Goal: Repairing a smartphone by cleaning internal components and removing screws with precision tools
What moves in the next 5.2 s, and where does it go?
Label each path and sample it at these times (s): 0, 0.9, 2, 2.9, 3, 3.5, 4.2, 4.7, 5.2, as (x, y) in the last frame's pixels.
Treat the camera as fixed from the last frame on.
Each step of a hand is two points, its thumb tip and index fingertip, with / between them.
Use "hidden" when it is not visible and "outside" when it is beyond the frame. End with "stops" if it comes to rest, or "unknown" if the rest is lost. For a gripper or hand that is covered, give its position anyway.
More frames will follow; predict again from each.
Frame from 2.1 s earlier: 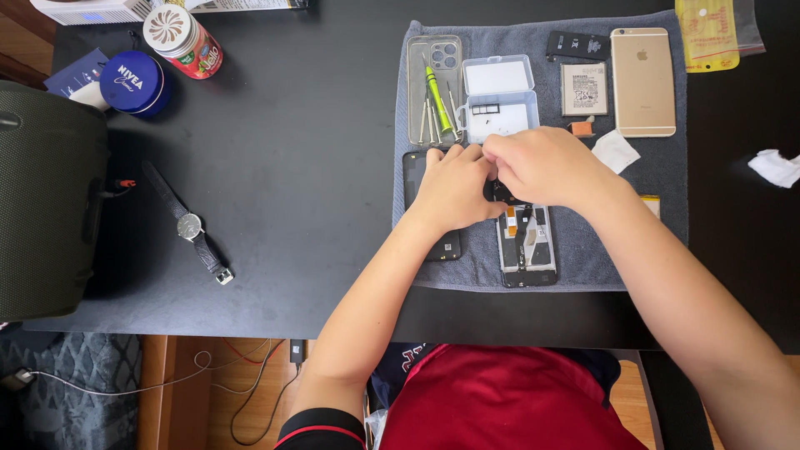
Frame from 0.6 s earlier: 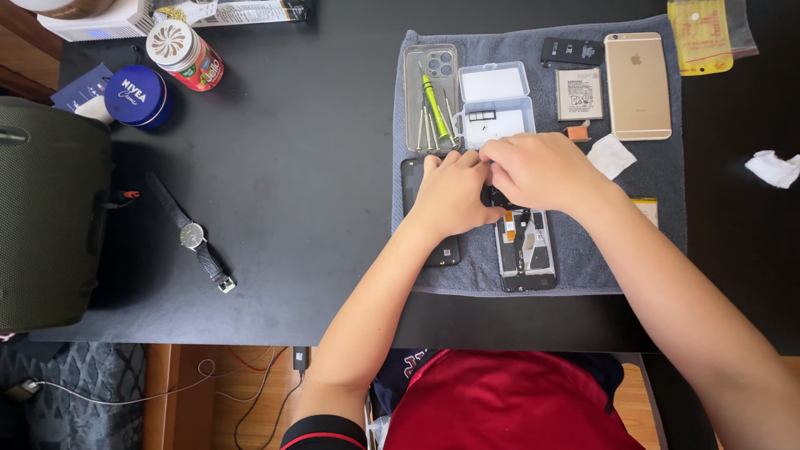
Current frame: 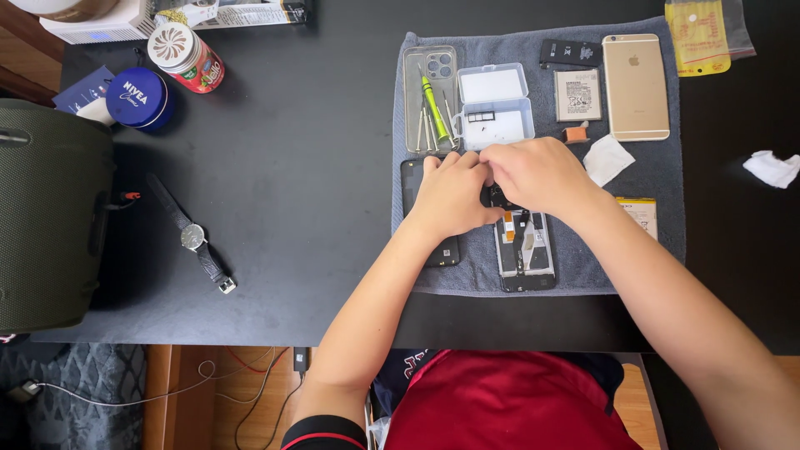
thin silver precision screwdriver: hidden (590, 156) (629, 152) stops
left hand: (497, 217)/(484, 192) (504, 209)/(493, 183) (494, 114)/(496, 122) (474, 113)/(481, 125) (486, 113)/(485, 123) (486, 115)/(484, 126) (474, 116)/(478, 126) (477, 118)/(480, 131) (490, 122)/(486, 133)
right hand: (496, 162)/(490, 166) (583, 149)/(579, 143) (621, 146)/(615, 139) stops

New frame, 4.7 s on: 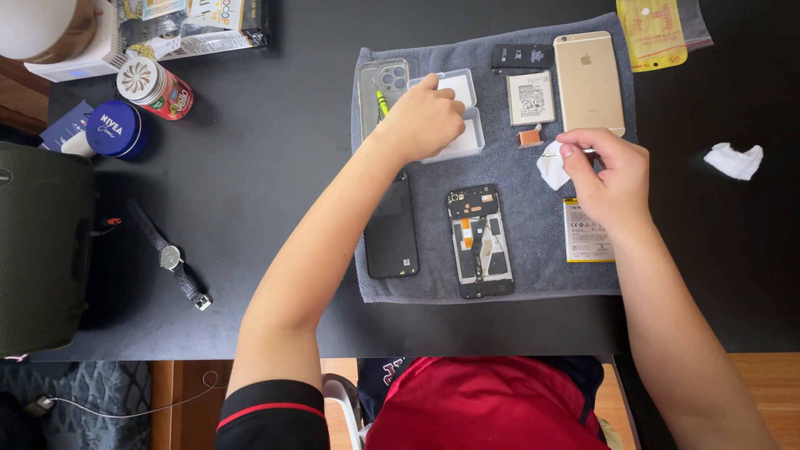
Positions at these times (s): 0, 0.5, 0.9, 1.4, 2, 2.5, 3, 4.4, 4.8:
thin silver precision screwdriver: (572, 153) (573, 153) (574, 153) (568, 158) (542, 170) (529, 178) (522, 177) (517, 192) (522, 188)
left hand: (434, 126)/(437, 138) (446, 129)/(444, 139) (452, 127)/(450, 134) (452, 138)/(443, 128) (445, 180)/(447, 179) (440, 178)/(447, 173) (464, 186)/(474, 176) (478, 193)/(486, 187) (475, 193)/(484, 184)
right hand: (569, 148)/(561, 141) (569, 146)/(561, 141) (569, 148)/(563, 142) (558, 152)/(551, 148) (533, 163)/(526, 161) (520, 171)/(512, 173) (523, 167)/(516, 164) (509, 188)/(500, 185) (515, 183)/(507, 181)

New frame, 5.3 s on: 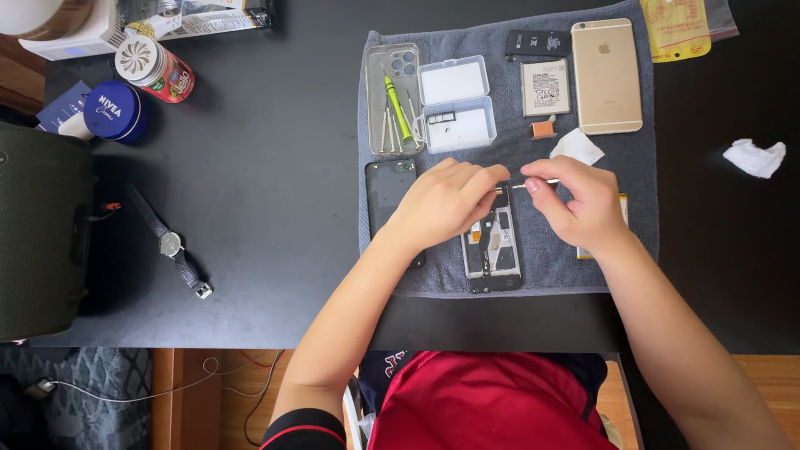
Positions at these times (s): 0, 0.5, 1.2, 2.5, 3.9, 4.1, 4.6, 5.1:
thin silver precision screwdriver: (538, 184) (531, 182) (517, 175) (505, 175) (497, 174) stops
left hand: (491, 187)/(501, 179) (492, 185)/(511, 166) (498, 181)/(514, 148) (478, 203)/(481, 181) (482, 210)/(488, 186) stops
right hand: (532, 176)/(524, 175) (529, 175)/(521, 172) (526, 158)/(523, 162) (510, 163)/(524, 175) (498, 160)/(509, 170) (503, 158)/(506, 167) (507, 158)/(512, 166) (500, 155)/(511, 168)

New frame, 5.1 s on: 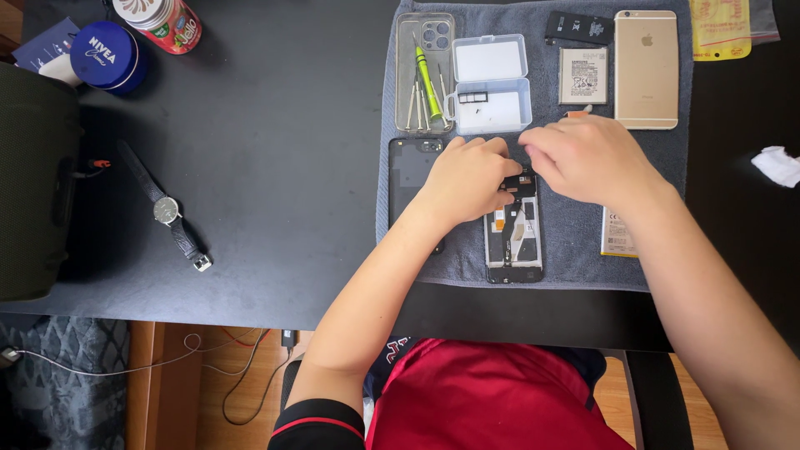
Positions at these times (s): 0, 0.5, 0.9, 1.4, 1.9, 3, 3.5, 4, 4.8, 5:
thin silver precision screwdriver: (528, 162) (529, 164) (528, 163) (529, 163) (530, 163) (581, 154) (602, 159) (605, 160) (605, 161) (596, 164)
left hand: (507, 199)/(515, 175) (507, 200)/(515, 175) (506, 199)/(515, 174) (507, 199)/(515, 176) (507, 199)/(511, 180) (516, 175)/(508, 155) (456, 98)/(472, 110) (458, 98)/(463, 110) (480, 120)/(474, 120) (466, 155)/(470, 155)
right hand: (534, 143)/(543, 158) (535, 145)/(538, 153) (538, 146)/(543, 157) (534, 148)/(525, 140) (536, 146)/(528, 139) (585, 139)/(573, 137) (597, 148)/(587, 146) (600, 149)/(589, 147) (601, 150)/(591, 148) (591, 153)/(581, 152)

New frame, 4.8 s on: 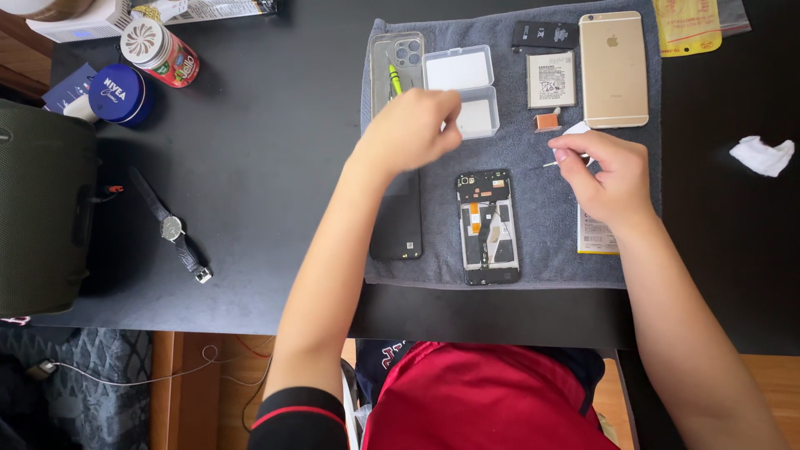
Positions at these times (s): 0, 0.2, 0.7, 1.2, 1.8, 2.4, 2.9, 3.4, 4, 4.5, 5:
thin silver precision screwdriver: (569, 160) (560, 164) (521, 171) (495, 171) (492, 170) (492, 178) hidden hidden hidden hidden hidden
left hand: (445, 129)/(440, 129) (431, 163)/(433, 162) (448, 184)/(448, 177) (456, 182)/(456, 175) (456, 182)/(458, 173) (460, 188)/(460, 180) (470, 207)/(465, 187) (463, 205)/(463, 190) (445, 196)/(445, 197) stops
right hand: (563, 150)/(554, 148) (555, 153)/(545, 153) (519, 155)/(510, 158) (490, 159)/(485, 156) (495, 158)/(488, 157) (487, 166)/(477, 168) (479, 176)/(469, 182) (470, 183)/(468, 189) (461, 181)/(463, 192) (467, 184)/(469, 194) (465, 181)/(463, 186)

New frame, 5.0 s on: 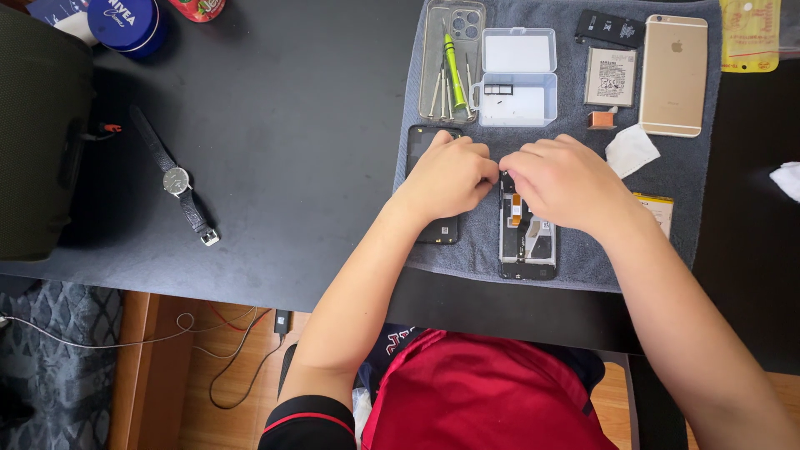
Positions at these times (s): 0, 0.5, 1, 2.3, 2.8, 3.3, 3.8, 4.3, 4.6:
thin silver precision screwdriver: hidden hidden hidden hidden hidden hidden (604, 158) (626, 156) (633, 155)
left hand: (485, 185)/(485, 188) (485, 187)/(485, 189) (485, 185)/(485, 190) (485, 187)/(484, 190) (485, 189)/(484, 190) (485, 187)/(485, 189) (483, 136)/(486, 138) (491, 90)/(501, 104) (496, 94)/(505, 108)
right hand: (516, 171)/(509, 176) (519, 171)/(509, 173) (519, 173)/(509, 173) (517, 174)/(506, 172) (518, 172)/(505, 168) (524, 170)/(506, 161) (604, 148)/(593, 142) (630, 144)/(630, 128) (640, 141)/(641, 121)

